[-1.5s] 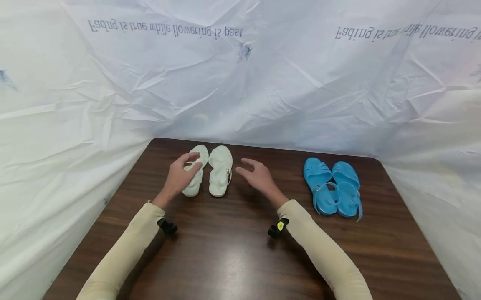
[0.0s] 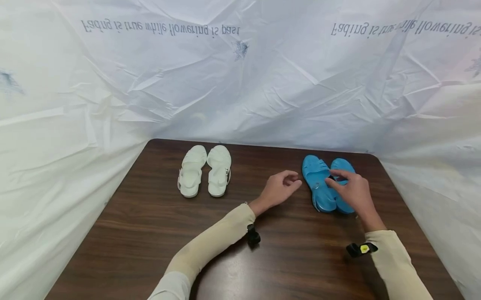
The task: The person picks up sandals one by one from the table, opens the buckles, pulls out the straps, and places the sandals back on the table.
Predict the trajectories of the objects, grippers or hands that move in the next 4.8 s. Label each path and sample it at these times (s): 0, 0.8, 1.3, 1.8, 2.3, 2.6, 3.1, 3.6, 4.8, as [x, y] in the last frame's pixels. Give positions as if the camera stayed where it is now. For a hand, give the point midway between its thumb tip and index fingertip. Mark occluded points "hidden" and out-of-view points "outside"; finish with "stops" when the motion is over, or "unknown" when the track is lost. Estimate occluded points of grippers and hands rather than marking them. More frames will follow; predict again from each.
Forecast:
blue sandal: [319, 183] [320, 183] [319, 183] [319, 182] [313, 180] [308, 177] [292, 177] [273, 186] [260, 216]
left hand: [302, 180] [325, 186] [324, 189] [322, 189] [314, 180] [308, 175] [290, 177] [271, 188] [255, 225]
right hand: [332, 176] [334, 183] [334, 183] [333, 182] [327, 173] [323, 170] [305, 172] [286, 183] [270, 217]

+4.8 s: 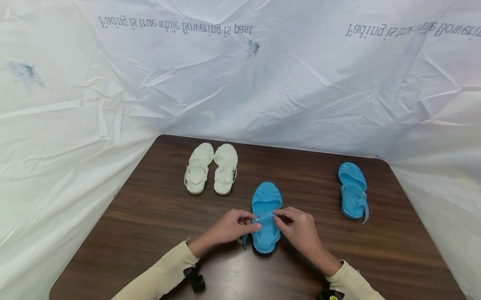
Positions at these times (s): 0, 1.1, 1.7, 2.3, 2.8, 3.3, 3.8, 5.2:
left hand: [261, 225] [251, 227] [248, 233] stops
right hand: [275, 218] [254, 221] [253, 230] stops

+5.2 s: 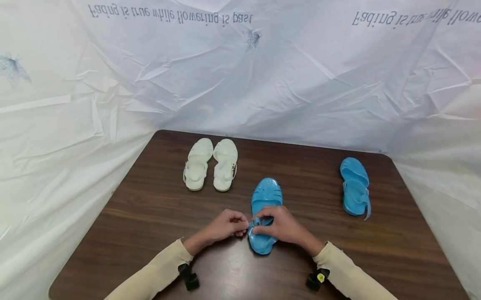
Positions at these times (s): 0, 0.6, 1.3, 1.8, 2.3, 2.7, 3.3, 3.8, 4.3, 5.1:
left hand: [250, 229] [251, 226] [250, 228] [250, 229] [252, 230] [254, 228] [256, 223] [257, 224] [257, 223] [239, 212]
right hand: [253, 227] [250, 227] [252, 228] [252, 227] [252, 227] [253, 227] [257, 217] [262, 217] [262, 214] [259, 216]

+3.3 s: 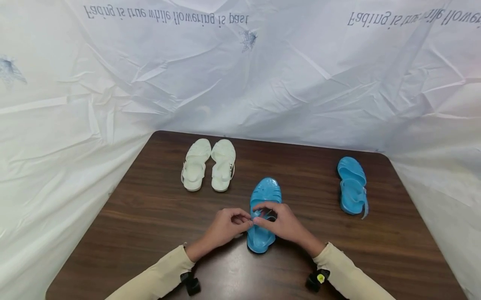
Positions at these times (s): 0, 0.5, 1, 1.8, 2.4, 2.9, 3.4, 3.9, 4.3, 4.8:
left hand: [254, 223] [255, 224] [254, 223] [237, 212] [251, 219] [261, 222] [258, 223] stops
right hand: [255, 217] [260, 217] [259, 214] [256, 216] [260, 218] [261, 218] [258, 220] [261, 222] [270, 220] [264, 214]

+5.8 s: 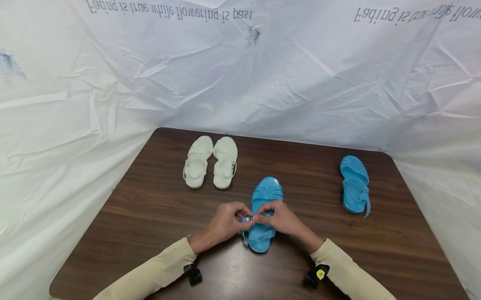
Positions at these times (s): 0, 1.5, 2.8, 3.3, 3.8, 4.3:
left hand: [254, 221] [254, 222] [255, 218] [260, 208] [251, 213] [247, 221]
right hand: [255, 221] [267, 217] [273, 211] [266, 207] [267, 209] [274, 219]

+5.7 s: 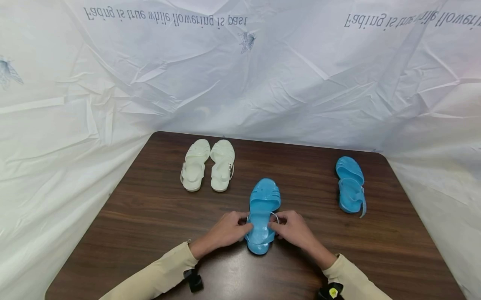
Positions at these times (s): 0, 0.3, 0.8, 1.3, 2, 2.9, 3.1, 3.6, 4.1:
blue sandal: [262, 216] [266, 212] [279, 197] [291, 186] [312, 177] [322, 182] stops
left hand: [254, 222] [257, 219] [270, 202] [279, 197] [300, 185] [312, 188] [313, 188] [319, 189] [321, 189]
right hand: [271, 227] [275, 220] [288, 204] [301, 192] [341, 177] [368, 191] stops

